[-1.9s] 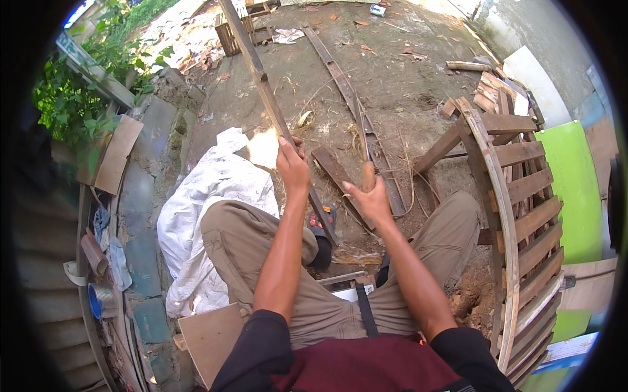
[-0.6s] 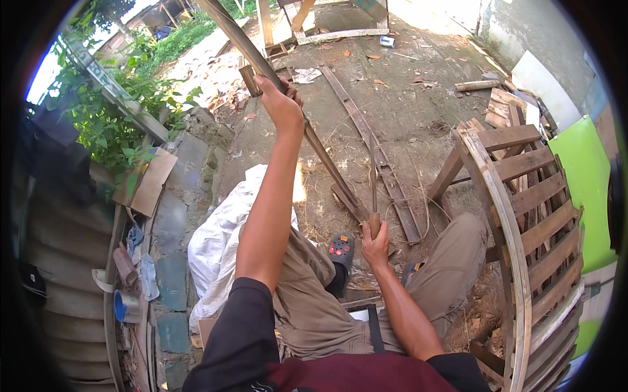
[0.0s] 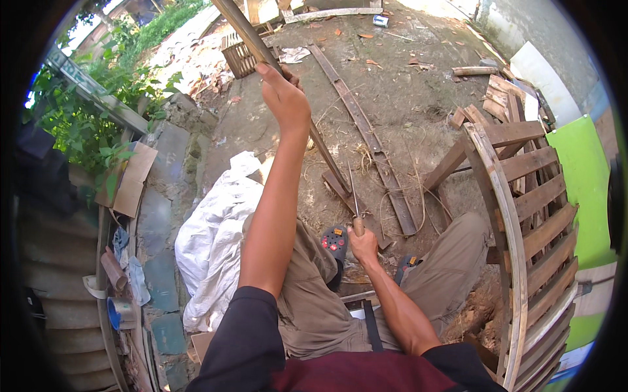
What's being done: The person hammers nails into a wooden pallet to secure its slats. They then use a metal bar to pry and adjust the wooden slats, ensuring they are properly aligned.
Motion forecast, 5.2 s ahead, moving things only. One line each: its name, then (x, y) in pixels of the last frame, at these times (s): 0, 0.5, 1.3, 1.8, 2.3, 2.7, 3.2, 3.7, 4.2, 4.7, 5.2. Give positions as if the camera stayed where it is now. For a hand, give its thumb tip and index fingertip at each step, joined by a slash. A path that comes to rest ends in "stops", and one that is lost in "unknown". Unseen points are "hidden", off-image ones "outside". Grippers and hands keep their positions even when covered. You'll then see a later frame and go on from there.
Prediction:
long bamboo strip: (285, 78) (267, 72) (248, 93) (231, 111) (226, 126) (216, 139) (210, 139) (210, 141) (231, 126) (237, 117) (208, 138)
machete with wooden handle: (354, 201) (354, 212) (363, 213) (364, 214) (371, 206) (371, 203) (356, 213) (358, 214) (360, 211) (353, 185) (372, 224)
short brown wooden plank: (351, 204) (351, 204) (351, 204) (345, 203) (350, 198) (351, 195) (343, 209) (336, 224) stops
left hand: (252, 67)/(290, 79) (246, 70)/(283, 84) (220, 87)/(264, 96) (198, 107)/(244, 111) (183, 118)/(229, 115) (167, 133)/(212, 123) (160, 135)/(203, 123) (157, 140)/(199, 127) (188, 122)/(232, 119) (207, 109)/(251, 115) (162, 138)/(205, 126)
right hand: (349, 223)/(355, 229) (347, 237)/(356, 244) (357, 240)/(364, 245) (368, 235)/(379, 230) (378, 229)/(389, 221) (381, 226)/(388, 219) (360, 238)/(369, 231) (351, 243)/(365, 236) (356, 234)/(368, 232) (348, 215)/(359, 215) (349, 256)/(358, 236)

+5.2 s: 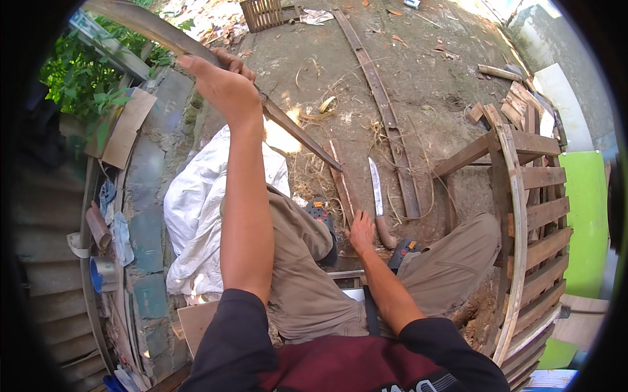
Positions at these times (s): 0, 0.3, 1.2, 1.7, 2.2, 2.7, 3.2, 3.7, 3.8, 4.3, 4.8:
long bamboo strip: (231, 73) (225, 79) (230, 80) (230, 84) (270, 73) (286, 62) (289, 51) (299, 50) (295, 55) (297, 48) (300, 52)
machete with wooden handle: (379, 201) (379, 201) (379, 201) (379, 201) (379, 199) (375, 196) (352, 209) (357, 202) (355, 199) (358, 207) (360, 208)
short brown wooden plank: (343, 193) (347, 187) (354, 181) (364, 182) (356, 187) stops
left hand: (173, 66)/(229, 60) (163, 73)/(216, 66) (164, 72)/(217, 63) (162, 73)/(216, 65) (220, 55)/(272, 58) (248, 43)/(300, 58) (259, 36)/(302, 54) (269, 36)/(311, 55) (266, 37)/(308, 55) (267, 37)/(310, 53) (276, 38)/(312, 57)
right hand: (349, 230)/(363, 210) (351, 229)/(357, 217) (353, 221)/(364, 211) (354, 229)/(370, 208) (376, 220)/(388, 214) (369, 215)/(380, 216) (347, 231)/(353, 235) (347, 223)/(355, 234) (346, 220)/(353, 233) (349, 225)/(349, 236) (356, 230)/(361, 239)

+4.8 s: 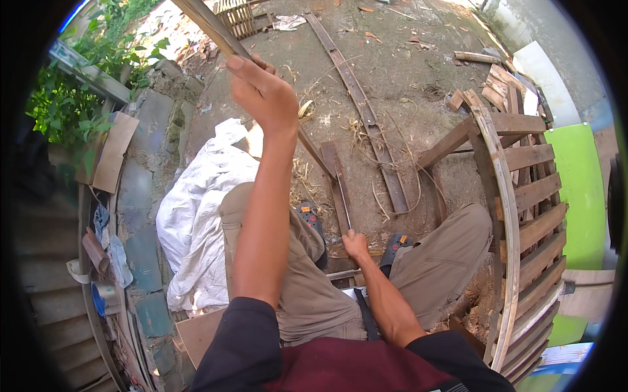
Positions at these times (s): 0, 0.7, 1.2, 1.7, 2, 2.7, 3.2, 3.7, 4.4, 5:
long bamboo strip: (255, 69) (244, 80) (256, 73) (265, 69) (261, 70) (268, 74) (262, 69) (247, 27) (265, 3) outside
machete with wooden handle: (345, 209) (344, 197) (364, 154) (350, 206) (351, 159) (364, 163) (347, 190) (338, 146) (322, 109) (323, 92)
left hand: (229, 59)/(269, 71) (207, 77)/(259, 77) (224, 63)/(263, 72) (235, 54)/(278, 62) (233, 56)/(273, 66) (234, 55)/(271, 63) (229, 51)/(268, 56) outside outside unknown
right hand: (344, 231)/(350, 238) (337, 221)/(343, 232) (348, 192)/(351, 204) (346, 224)/(345, 234) (344, 190)/(348, 198) (347, 197)/(349, 206) (338, 210)/(343, 225) (334, 190)/(341, 190) (325, 171)/(335, 171) (330, 165)/(340, 168)

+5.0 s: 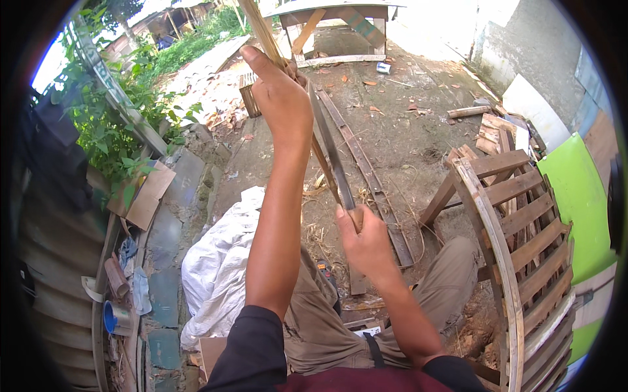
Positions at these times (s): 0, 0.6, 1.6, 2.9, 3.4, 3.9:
long bamboo strip: (289, 78) (295, 78) (309, 80) (306, 79) (293, 80) (290, 86)
machete with wooden handle: (335, 162) (336, 176) (393, 146) (350, 194) (343, 192) (341, 197)
left hand: (242, 53)/(289, 70) (245, 58)/(300, 87) (259, 52)/(310, 94) (266, 48)/(313, 82) (258, 48)/(303, 72) (241, 55)/(292, 76)
right hand: (339, 209)/(347, 214) (347, 215)/(354, 227) (358, 230)/(364, 234) (350, 229)/(357, 244) (345, 234)/(353, 247) (345, 232)/(353, 242)

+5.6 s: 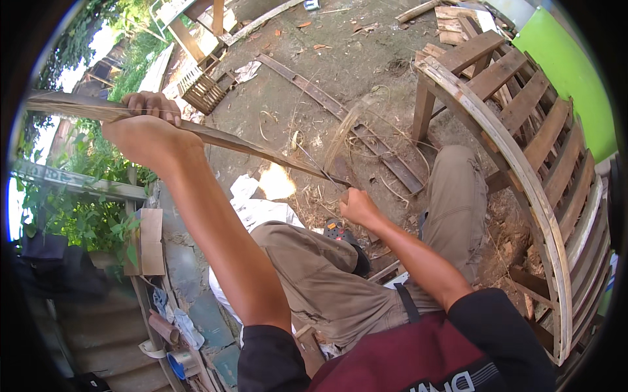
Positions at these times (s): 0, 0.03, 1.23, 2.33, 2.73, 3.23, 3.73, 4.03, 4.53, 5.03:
long bamboo strip: (162, 121) (160, 122) (172, 150) (225, 155) (232, 165) (228, 170) (225, 172) (227, 169) (225, 165) (217, 153)
machete with wooden handle: (322, 171) (322, 170) (329, 177) (334, 186) (322, 190) (312, 186) (326, 198) (328, 192) (328, 185) (315, 177)
left hand: (113, 110)/(134, 106) (112, 114)/(133, 109) (113, 140)/(140, 129) (192, 141)/(217, 152) (196, 154)/(226, 166) (192, 159)/(218, 170) (191, 162)/(213, 174) (191, 157)/(214, 169) (190, 150)/(214, 163) (177, 170)/(216, 148)
right hand: (333, 200)/(341, 203) (332, 201)/(340, 202) (349, 209)/(352, 208) (344, 213)/(351, 215) (322, 212)/(329, 210) (331, 212)/(337, 208) (338, 213)/(345, 209) (343, 214)/(346, 210) (350, 214)/(353, 213) (322, 201)/(331, 203)

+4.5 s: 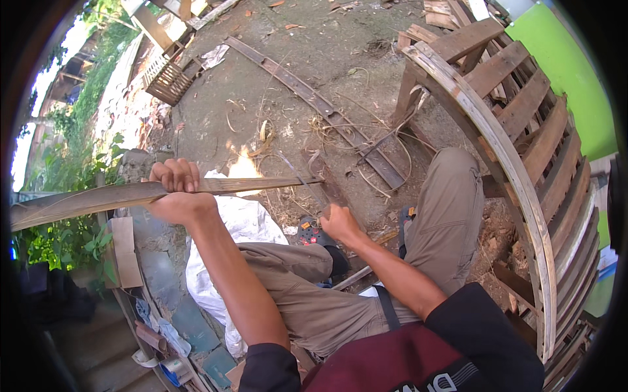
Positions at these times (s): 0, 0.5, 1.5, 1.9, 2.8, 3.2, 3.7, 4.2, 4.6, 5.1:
long bamboo strip: (179, 188) (167, 175) (168, 180) (173, 185) (179, 202) (182, 199) (179, 199) (176, 198) (177, 195) (175, 191)
machete with wooden handle: (303, 183) (288, 181) (301, 170) (320, 181) (227, 191) (246, 187) (329, 185) (292, 183) (275, 182) (331, 188)
left hand: (138, 174)/(166, 187) (125, 204)/(167, 167) (124, 210)/(167, 176) (120, 214)/(161, 181) (127, 210)/(169, 201) (125, 209)/(170, 201) (127, 198)/(166, 200) (124, 199)/(160, 200) (129, 197)/(160, 197) (125, 193)/(160, 192)
right hand: (328, 216)/(331, 213) (296, 208)/(306, 209) (319, 209)/(327, 207) (332, 210)/(339, 207) (277, 226)/(285, 220) (296, 223)/(301, 217) (337, 215)/(342, 213) (326, 218)/(330, 215) (311, 217)/(316, 212) (339, 218)/(343, 215)

